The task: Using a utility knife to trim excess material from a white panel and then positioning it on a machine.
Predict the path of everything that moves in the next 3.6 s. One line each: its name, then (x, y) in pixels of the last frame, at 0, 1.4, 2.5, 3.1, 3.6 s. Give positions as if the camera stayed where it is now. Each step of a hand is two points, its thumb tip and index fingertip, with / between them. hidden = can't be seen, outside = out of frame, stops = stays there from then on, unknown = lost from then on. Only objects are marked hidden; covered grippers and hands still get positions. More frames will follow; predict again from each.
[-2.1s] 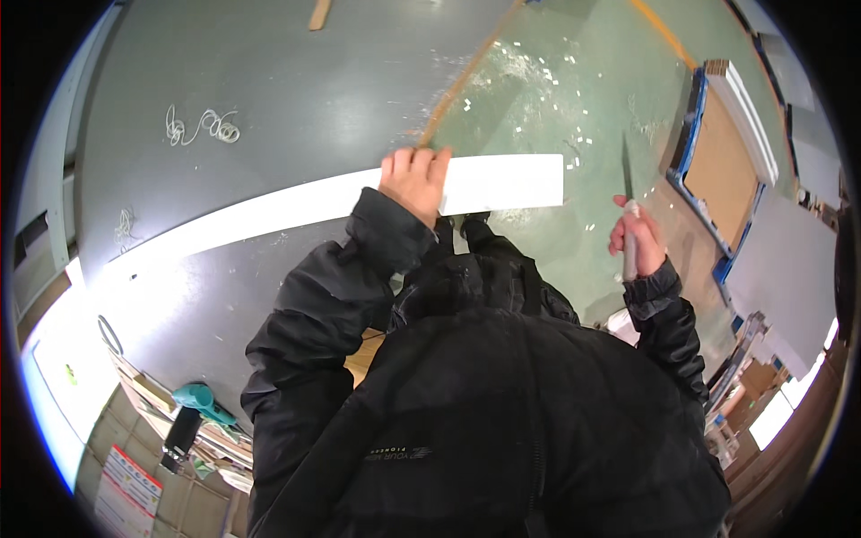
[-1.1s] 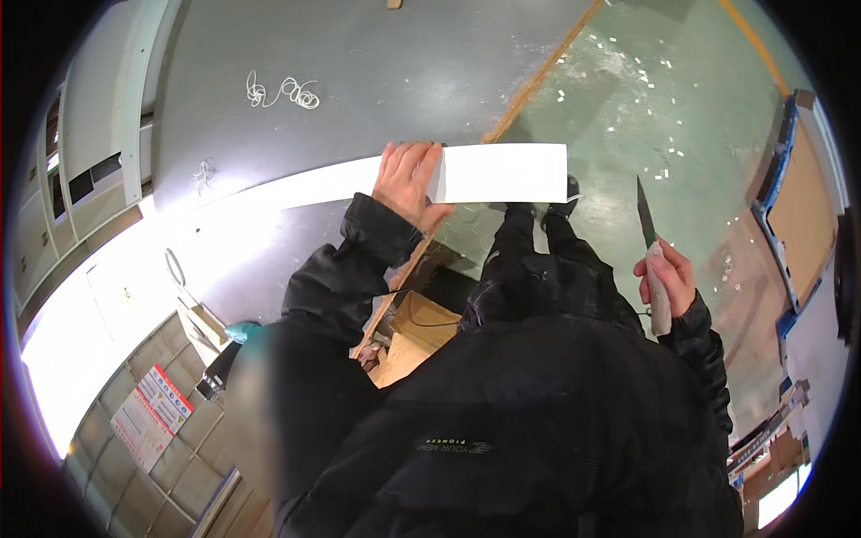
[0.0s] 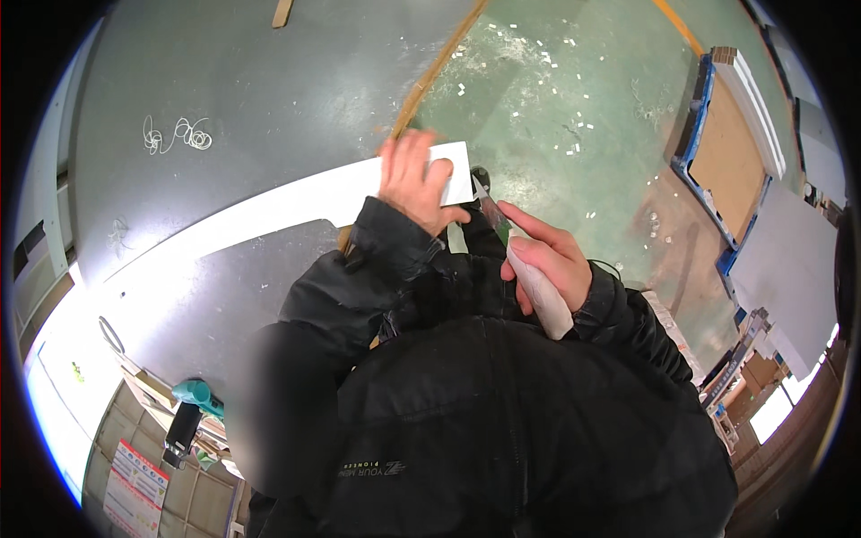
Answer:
long white notched panel: (282, 208) (180, 304) (325, 133) (280, 185) (259, 235)
green-bladed knife with wrapped handle: (522, 256) (601, 183) (569, 215) (575, 216) (544, 239)
left hand: (463, 202)/(448, 170) (162, 312)/(164, 233) (192, 285)/(178, 270) (475, 250)/(503, 191) (448, 181)/(424, 166)
right hand: (517, 243)/(502, 209) (579, 174)/(566, 154) (558, 212)/(557, 205) (574, 209)/(576, 183) (542, 243)/(527, 206)

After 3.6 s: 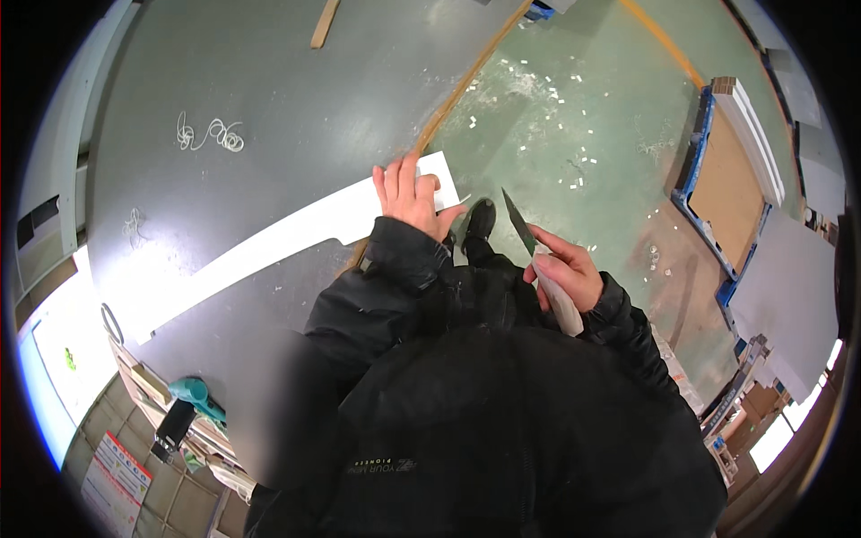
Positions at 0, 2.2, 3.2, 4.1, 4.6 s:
long white notched panel: (280, 239) (291, 218) (299, 225) (299, 238) (303, 236)
green-bladed knife with wrapped handle: (541, 258) (529, 161) (441, 138) (342, 143) (333, 167)
left hand: (455, 206)/(435, 190) (377, 251)/(388, 238) (418, 186)/(413, 182) (440, 209)/(432, 200) (424, 212)/(412, 205)
right hand: (539, 261)/(526, 229) (557, 172)/(520, 150) (460, 143)/(427, 128) (359, 128)/(332, 148) (350, 153)/(327, 179)

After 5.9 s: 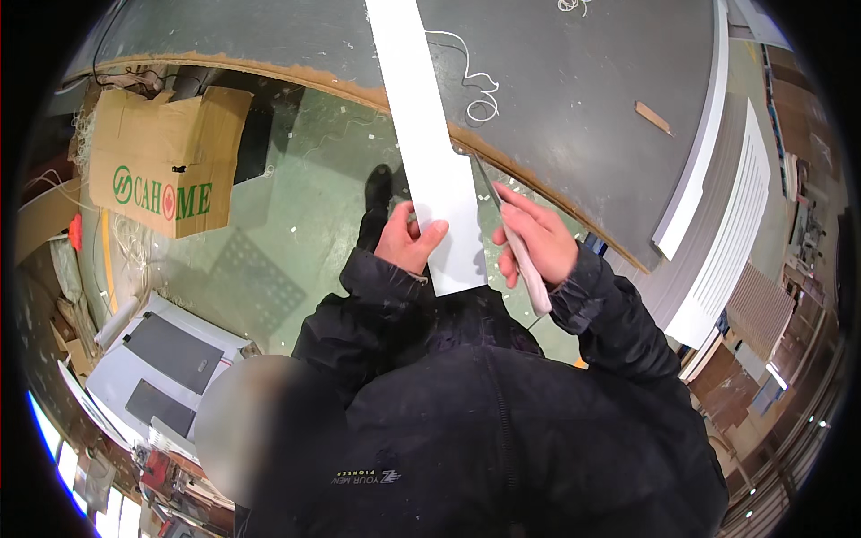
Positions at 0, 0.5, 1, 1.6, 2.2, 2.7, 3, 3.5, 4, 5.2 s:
long white notched panel: (417, 108) (420, 100) (430, 104) (446, 58) (436, 80) (440, 64) outside outside (391, 43) (370, 13)
green-bladed knife with wrapped handle: (511, 231) (521, 238) (517, 212) (540, 361) (522, 266) (513, 177) (484, 77) outside (445, 119) (411, 15)
left hand: (442, 225)/(433, 206) (452, 225)/(444, 201) (459, 227)/(451, 205) (500, 243)/(499, 244) (427, 63)/(413, 10) (430, 72)/(424, 19) (421, 83)/(434, 35) (422, 89)/(442, 50) outside outside
right hand: (507, 210)/(497, 191) (502, 218)/(504, 197) (499, 204)/(495, 173) (524, 365)/(540, 341) (512, 277)/(525, 250) (506, 191)/(518, 160) (480, 88)/(489, 66) outside (429, 147)/(449, 99) (404, 21)/(418, 5)

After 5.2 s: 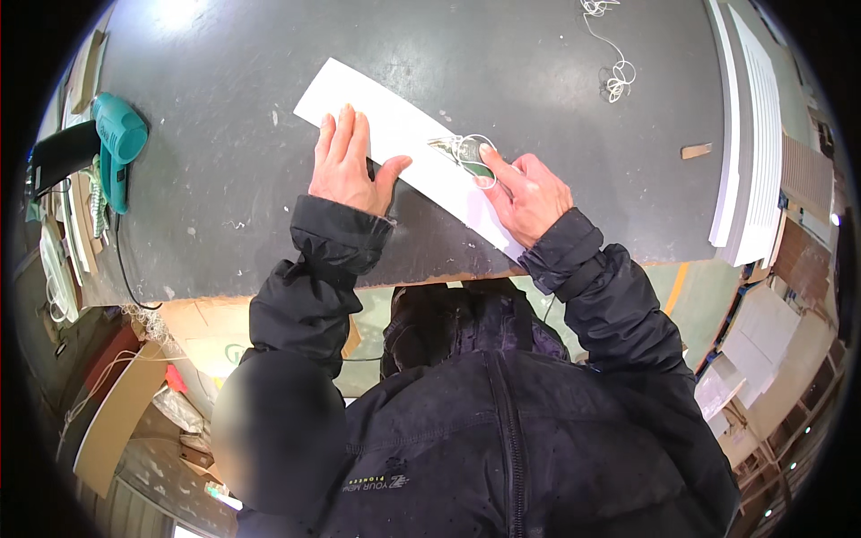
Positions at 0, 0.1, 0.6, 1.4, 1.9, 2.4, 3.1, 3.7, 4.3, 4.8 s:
long white notched panel: (444, 180) (439, 176) (452, 177) (465, 194) (428, 154) (429, 155) (418, 148) (440, 169) (496, 219) (536, 254)
green-bladed knife with wrapped handle: (487, 172) (485, 164) (376, 45) (535, 210) (474, 222) (492, 228) (458, 224) (525, 248) (651, 133) (629, 141)
left hand: (403, 159)/(360, 114) (403, 160)/(360, 115) (418, 164)/(376, 117) (417, 185)/(369, 120) (420, 185)/(373, 117) (419, 181)/(371, 117) (416, 184)/(370, 120) (415, 180)/(366, 117) (402, 174)/(353, 109) (383, 157)/(335, 112)
right hand: (486, 185)/(485, 155) (484, 178)/(481, 148) (377, 57)/(376, 30) (525, 199)/(517, 170) (456, 181)/(467, 174) (468, 219)/(484, 186) (442, 186)/(457, 180) (510, 246)/(520, 217) (635, 144)/(651, 115) (582, 327)/(602, 303)

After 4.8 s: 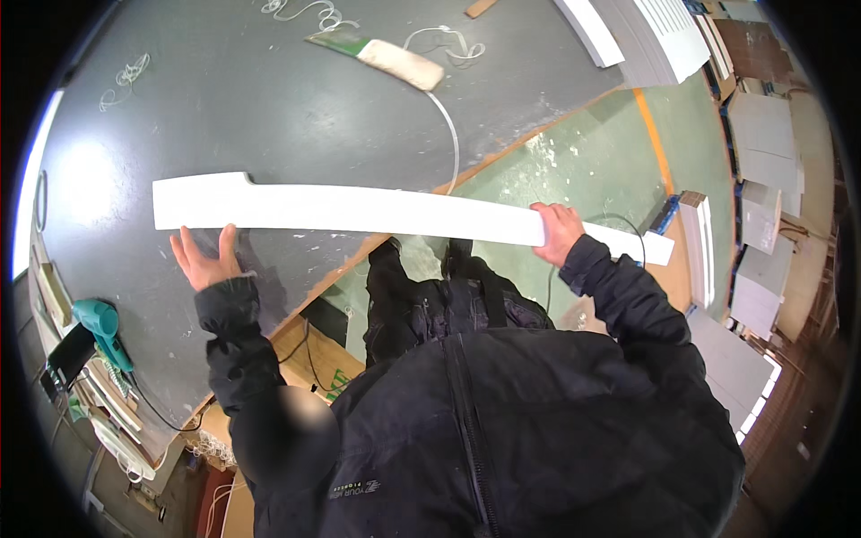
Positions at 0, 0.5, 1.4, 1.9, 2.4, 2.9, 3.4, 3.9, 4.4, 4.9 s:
long white notched panel: (404, 211) (717, 196) (641, 236) (379, 194) (259, 196) (283, 179) (321, 180) (327, 182) (334, 179) (325, 177)
green-bladed knife with wrapped handle: (379, 56) (379, 56) (379, 56) (379, 56) (392, 57) (572, 245) (542, 241) (528, 224) (460, 178) (432, 136)
left hand: (236, 230)/(191, 225) (525, 249)/(517, 222) (522, 256)/(557, 222) (359, 174)/(299, 180) (325, 196)/(263, 202) (327, 179)/(267, 170) (352, 204)/(272, 182) (356, 207)/(281, 186) (366, 209)/(292, 182) (375, 218)/(297, 185)
right hand: (534, 243)/(533, 208) (693, 228)/(697, 174) (784, 259)/(783, 229) (538, 298)/(519, 297) (428, 94)/(409, 50) (579, 277)/(581, 233) (545, 262)/(544, 234) (537, 242)/(529, 213) (488, 197)/(466, 164) (476, 129)/(437, 121)

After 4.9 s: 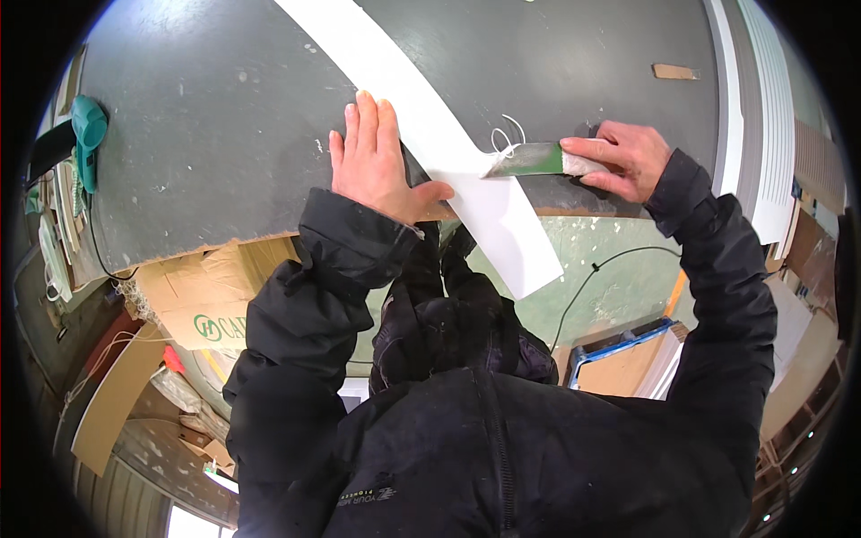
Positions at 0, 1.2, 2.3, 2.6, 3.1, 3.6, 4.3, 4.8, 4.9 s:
long white notched panel: (417, 114) (411, 88) (397, 138) (384, 214) (404, 229) (410, 244) (413, 252) stops
green-bladed knife with wrapped handle: (558, 159) (509, 103) (579, 246) (512, 316) (468, 348) (483, 378) (465, 351) stops
left hand: (437, 189)/(383, 103) (454, 198)/(403, 115) (473, 235)/(460, 183) (442, 289)/(407, 261) (450, 287)/(427, 266) (443, 275)/(423, 254) (447, 311)/(432, 290) stops
right hand: (592, 179)/(567, 145) (545, 133)/(524, 92) (575, 249)/(570, 201) (509, 312)/(500, 264) (457, 323)/(471, 264) (479, 379)/(498, 330) (445, 329)/(458, 278) (475, 347)/(470, 295) (480, 348)/(474, 299)

